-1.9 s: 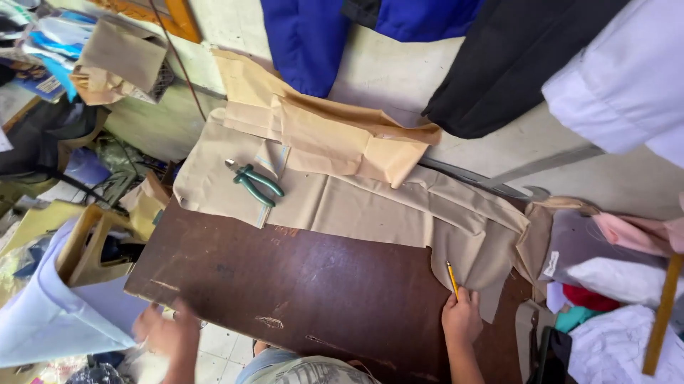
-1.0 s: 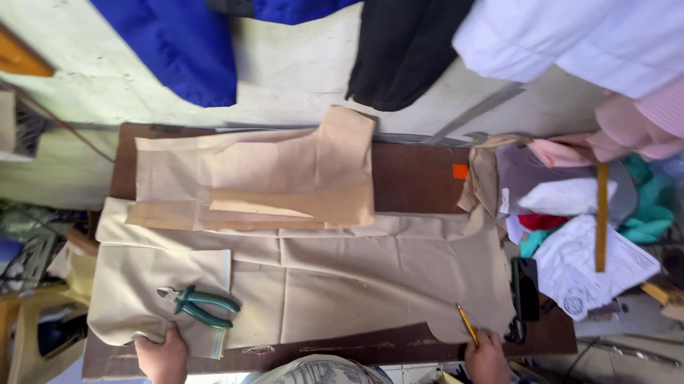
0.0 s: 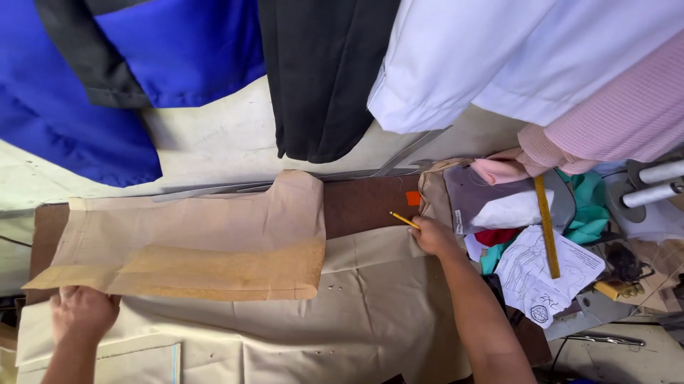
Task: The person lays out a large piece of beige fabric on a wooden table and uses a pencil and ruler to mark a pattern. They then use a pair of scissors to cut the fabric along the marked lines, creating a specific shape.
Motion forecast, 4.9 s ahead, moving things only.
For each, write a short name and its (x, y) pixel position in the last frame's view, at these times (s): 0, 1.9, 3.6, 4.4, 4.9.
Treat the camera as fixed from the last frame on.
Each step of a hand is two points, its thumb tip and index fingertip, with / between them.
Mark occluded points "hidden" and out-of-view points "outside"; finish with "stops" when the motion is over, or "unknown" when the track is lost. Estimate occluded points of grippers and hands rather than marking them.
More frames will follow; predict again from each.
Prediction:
large beige fabric: (267, 331) (262, 343) (262, 354) (334, 297) (334, 305)
brown paper trouser pattern: (198, 243) (188, 260) stops
green-handled pliers: hidden outside (543, 295) stops
yellow pencil: (405, 220) (323, 340) (423, 240) (397, 219) (417, 197)
left hand: (117, 291)/(96, 298) outside/(164, 379) (23, 383)/(7, 369) unknown
right hand: (411, 227)/(416, 226) (311, 352)/(307, 339) (418, 245)/(421, 241) (404, 223)/(407, 218) (423, 204)/(426, 201)

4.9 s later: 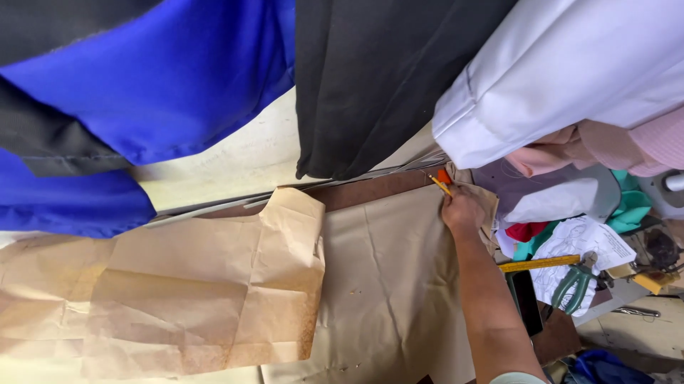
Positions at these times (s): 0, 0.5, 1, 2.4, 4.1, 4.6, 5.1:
large beige fabric: (358, 309) (351, 319) (385, 331) (281, 287) stops
brown paper trouser pattern: (182, 293) (221, 281) (252, 270) (264, 304) outside outside outside
yellow pencil: (440, 186) (416, 227) (455, 212) (548, 307) (448, 285) (150, 342) (330, 325)
black smartphone: (524, 302) (524, 302) (524, 302) (538, 303) (441, 212) stops
right hand: (448, 194)/(449, 188) (429, 238)/(432, 217) (460, 220)/(463, 199) (531, 321)/(549, 310) (437, 296)/(415, 295) (129, 383)/(168, 351) (283, 360)/(293, 357)

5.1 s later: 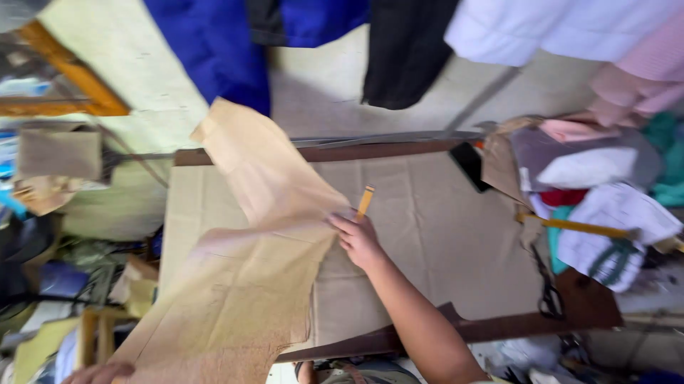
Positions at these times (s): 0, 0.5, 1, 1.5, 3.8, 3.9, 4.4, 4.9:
brown paper trouser pattern: (256, 261) (338, 266) (330, 250) (311, 253) hidden (339, 241) (330, 246) (337, 243)
yellow pencil: (364, 203) (448, 297) (489, 272) (529, 269) hidden (526, 260) (531, 245) (529, 258)
right hand: (328, 219)/(335, 221) (419, 295)/(430, 301) (464, 267)/(471, 269) (501, 267)/(521, 269) unknown

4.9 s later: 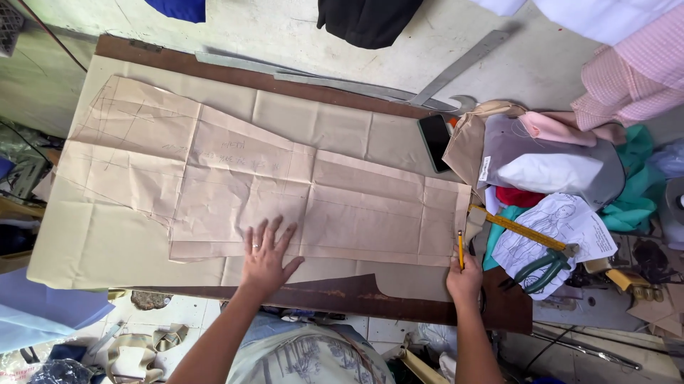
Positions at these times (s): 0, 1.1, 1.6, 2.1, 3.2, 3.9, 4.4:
brown paper trouser pattern: (262, 187) (257, 180) (263, 182) (258, 175) (271, 203) (273, 199) (271, 206)
yellow pencil: (461, 251) (478, 223) (465, 234) (462, 241) (462, 244) (452, 246) (459, 248)
left hand: (301, 257)/(294, 227) (329, 268)/(316, 251) (326, 267)/(324, 245) (371, 320)/(382, 294) (258, 255)/(233, 229) (258, 255)/(232, 232) (251, 253)/(227, 233)
right hand: (458, 257)/(456, 245) (465, 233)/(463, 222) (456, 245)/(453, 235) (453, 250)/(450, 240) (456, 251)/(456, 241) (454, 258)/(456, 242) (454, 257)/(457, 242)

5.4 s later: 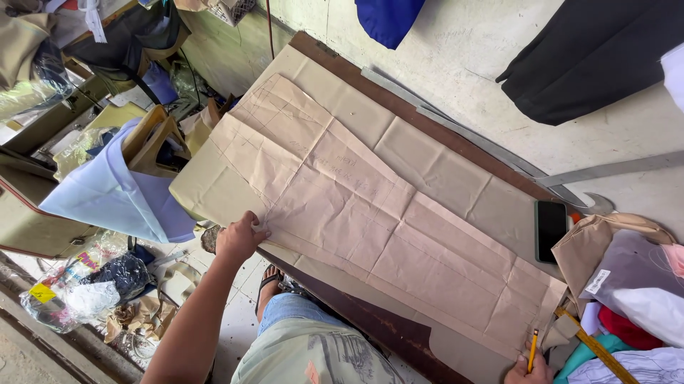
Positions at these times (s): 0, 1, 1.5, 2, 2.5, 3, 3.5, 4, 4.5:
brown paper trouser pattern: (369, 213) (349, 204) stops
green-handled pliers: outside outside outside outside (478, 267) (496, 287) (501, 295) stops
yellow pencil: (532, 351) (453, 294) (506, 332) outside (478, 273) (500, 296) (532, 225) (535, 206) (389, 174)
black smartphone: (550, 231) (550, 231) (550, 231) (550, 231) (550, 231) (550, 231) (546, 217) (552, 202) (402, 163)
left hand: (269, 231)/(254, 227) (295, 210)/(320, 205) unknown
right hand: (517, 355)/(530, 342) (458, 307)/(482, 294) (507, 345)/(536, 342) outside (473, 284)/(497, 274) (483, 298)/(512, 289) (525, 226)/(558, 222) (511, 186)/(545, 174) (378, 171)/(410, 142)

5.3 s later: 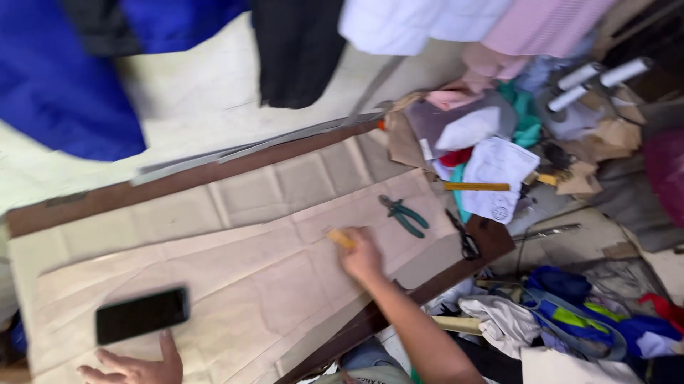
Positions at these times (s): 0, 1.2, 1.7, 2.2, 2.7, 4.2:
yellow pencil: (341, 239) (434, 174) (445, 165) (445, 178) (436, 156) (430, 151)
left hand: (173, 328)/(103, 349) (410, 225)/(391, 192) (410, 224)/(391, 189) (342, 277)/(314, 269) (312, 298)/(277, 299) (384, 205)/(367, 188)
right hand: (350, 250)/(343, 231) (438, 177)/(441, 158) (448, 168)/(447, 149) (446, 182)/(444, 156) (438, 162)/(448, 139) (436, 149)/(435, 138)

